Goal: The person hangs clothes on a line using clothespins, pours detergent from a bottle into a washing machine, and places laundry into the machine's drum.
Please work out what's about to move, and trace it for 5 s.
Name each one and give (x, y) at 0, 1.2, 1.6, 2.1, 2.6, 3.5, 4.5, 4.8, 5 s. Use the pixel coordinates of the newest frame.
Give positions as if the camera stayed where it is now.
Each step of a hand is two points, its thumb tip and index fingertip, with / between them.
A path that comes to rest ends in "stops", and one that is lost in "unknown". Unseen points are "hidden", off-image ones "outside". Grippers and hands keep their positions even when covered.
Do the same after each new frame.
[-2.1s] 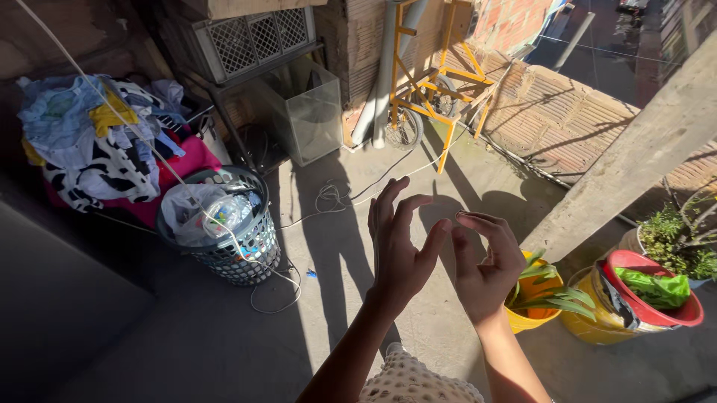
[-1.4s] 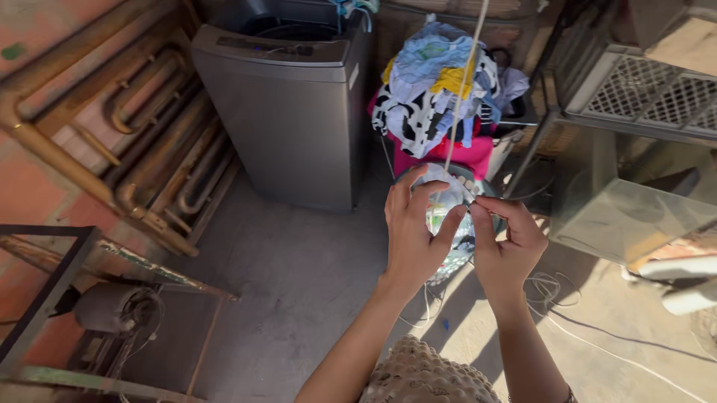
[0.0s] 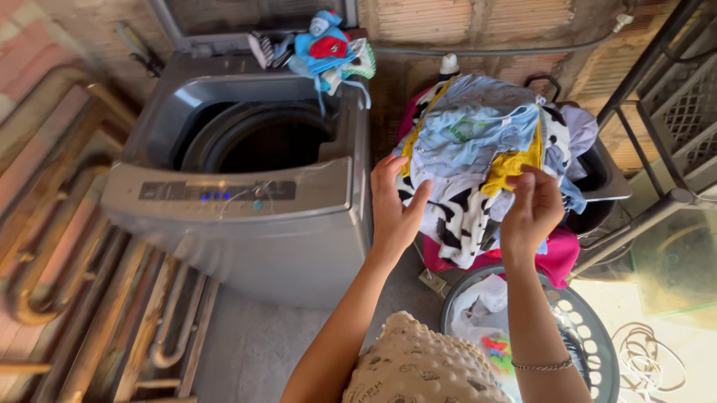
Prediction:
pile of baby clothes: (476, 157) (476, 157) (478, 158) (477, 160) (476, 153) (479, 134) (471, 151) stops
left hand: (430, 188)/(404, 163) (513, 156)/(494, 114) (510, 161)/(494, 121) (508, 165)/(494, 138) (524, 162)/(500, 128) (538, 147)/(535, 97) (536, 174)/(552, 150) (539, 173)/(553, 150) (542, 172)/(554, 148)
right hand: (526, 178)/(519, 175) (549, 207)/(571, 228) (539, 216)/(583, 226) (536, 208)/(534, 207) (528, 179)/(541, 176) (519, 186)/(513, 167) (537, 181)/(546, 179) stops

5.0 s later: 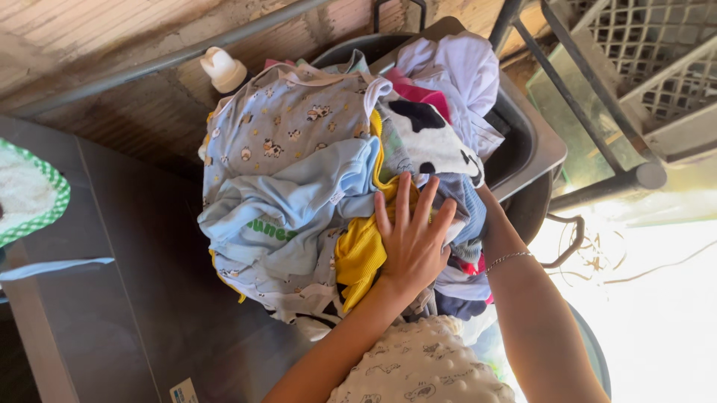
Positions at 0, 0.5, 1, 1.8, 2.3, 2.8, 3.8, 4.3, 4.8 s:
pile of baby clothes: (330, 193) (332, 188) (339, 196) (269, 278) stops
mint green detergent bottle: hidden hidden (511, 120) outside outside outside outside outside outside
pink bottle cap: hidden hidden (540, 34) (501, 347) outside hidden outside outside outside
left hand: (446, 237)/(452, 203) (446, 241)/(452, 206) (445, 237)/(451, 206) outside outside outside outside outside outside
right hand: (438, 177)/(450, 162) (438, 176)/(453, 157) (495, 179)/(511, 157) outside/(397, 370) unknown

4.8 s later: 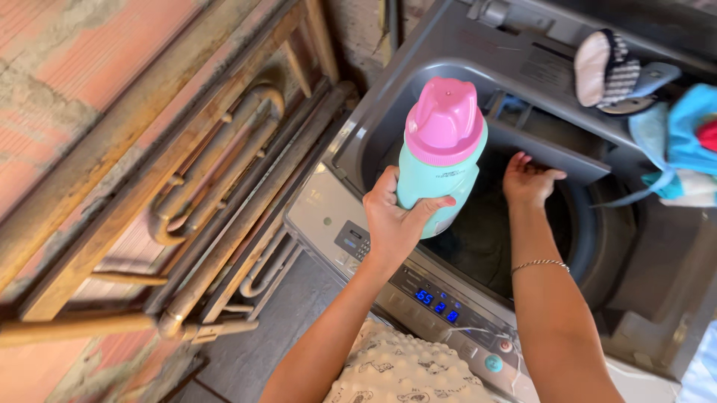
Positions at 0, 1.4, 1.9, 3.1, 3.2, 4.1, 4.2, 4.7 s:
mint green detergent bottle: (436, 182) (435, 176) (439, 180) (458, 185) (457, 184) (459, 168) (460, 167) (464, 160)
pink bottle cap: (446, 118) (513, 149) (544, 173) (613, 198) (594, 204) (570, 220) stops
left hand: (452, 198)/(422, 184) (458, 209)/(430, 169) (468, 220)/(434, 172) (481, 226)/(457, 180) (482, 223)/(455, 180) (491, 211)/(482, 175) (491, 209)/(483, 174) (494, 205)/(490, 166)
right hand: (568, 171)/(542, 151) (500, 183)/(518, 128) (510, 199)/(522, 137) (587, 221)/(647, 176) (568, 224)/(623, 186) (544, 232)/(591, 207) (545, 233)/(591, 208) (545, 234)/(588, 212)

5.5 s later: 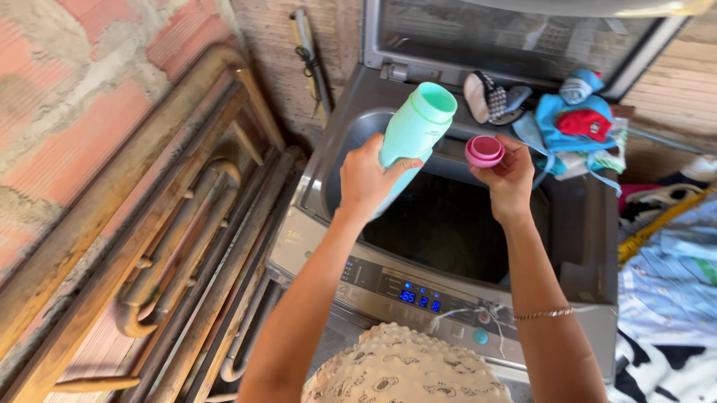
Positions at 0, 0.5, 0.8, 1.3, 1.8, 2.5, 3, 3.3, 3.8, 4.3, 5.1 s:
mint green detergent bottle: (406, 146) (392, 159) (392, 158) (397, 162) (417, 188) (437, 181) (426, 176) (422, 174) (420, 169) (438, 154) (384, 174)
pink bottle cap: (484, 151) (453, 135) (444, 133) (454, 139) (465, 145) (538, 190) (524, 202) (515, 202) (512, 202) (511, 173) (442, 135)
left hand: (425, 166)/(394, 147) (403, 175)/(378, 165) (406, 178)/(379, 168) (410, 180)/(383, 173) (428, 207)/(407, 188) (468, 208)/(444, 182) (458, 206)/(441, 181) (451, 203)/(436, 180) (450, 197)/(437, 176) (457, 177)/(428, 155) (396, 192)/(380, 180)
right hand: (473, 166)/(495, 141) (449, 150)/(456, 125) (451, 145)/(439, 120) (438, 141)/(440, 125) (463, 158)/(470, 134) (524, 203)/(550, 178) (511, 215)/(536, 189) (503, 215)/(526, 191) (499, 214)/(523, 189) (501, 188)/(526, 161) (446, 145)/(442, 118)

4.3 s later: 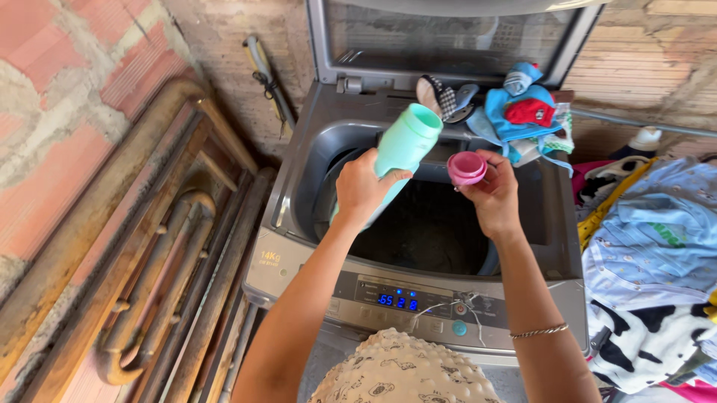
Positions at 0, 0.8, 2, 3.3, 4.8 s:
mint green detergent bottle: (394, 159) (347, 185) (350, 186) (358, 180) (384, 177)
pink bottle cap: (466, 168) (403, 140) (398, 136) (411, 137) (477, 201)
left hand: (414, 178)/(386, 162) (360, 200)/(344, 191) (363, 201)/(348, 191) (371, 196)/(352, 185) (416, 199)/(400, 187)
right hand: (460, 183)/(478, 155) (409, 149)/(400, 124) (402, 147)/(396, 129) (412, 149)/(420, 123) (471, 216)/(483, 186)

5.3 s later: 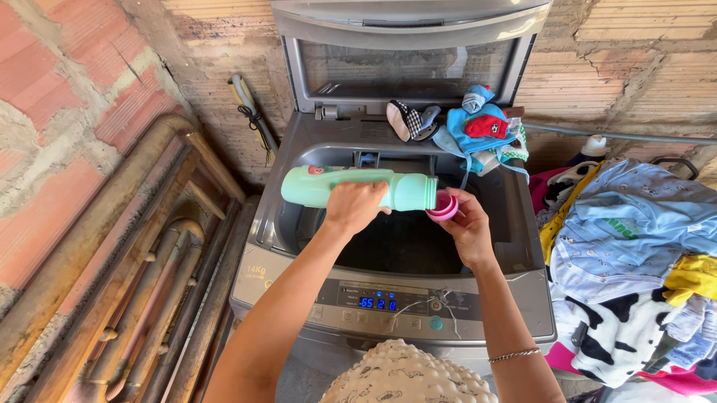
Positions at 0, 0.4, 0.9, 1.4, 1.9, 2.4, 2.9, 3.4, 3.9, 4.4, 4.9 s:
mint green detergent bottle: (358, 188) (355, 185) (359, 189) (327, 189) (308, 193) (312, 192) (315, 194) (336, 190) (369, 198) (416, 215) (528, 268)
pink bottle cap: (444, 205) (438, 204) (431, 190) (400, 157) (376, 155) (372, 153) (368, 155) (390, 154) (416, 136) (456, 182) (613, 245)
left hand: (389, 208)/(373, 195) (385, 205)/(369, 195) (387, 201)/(362, 188) (341, 192)/(324, 196) (320, 197)/(307, 194) (325, 198)/(309, 193) (328, 200)/(313, 197) (348, 201)/(332, 194) (390, 209)/(369, 196) (436, 238)/(415, 218) (549, 298)/(515, 263)
right hand: (439, 219)/(447, 192) (435, 217)/(442, 192) (427, 203)/(437, 178) (398, 168)/(405, 145) (384, 164)/(373, 142) (382, 163)/(367, 137) (383, 166)/(367, 145) (395, 152)/(390, 148) (425, 147)/(420, 119) (460, 182)/(464, 167) (650, 259)/(629, 210)

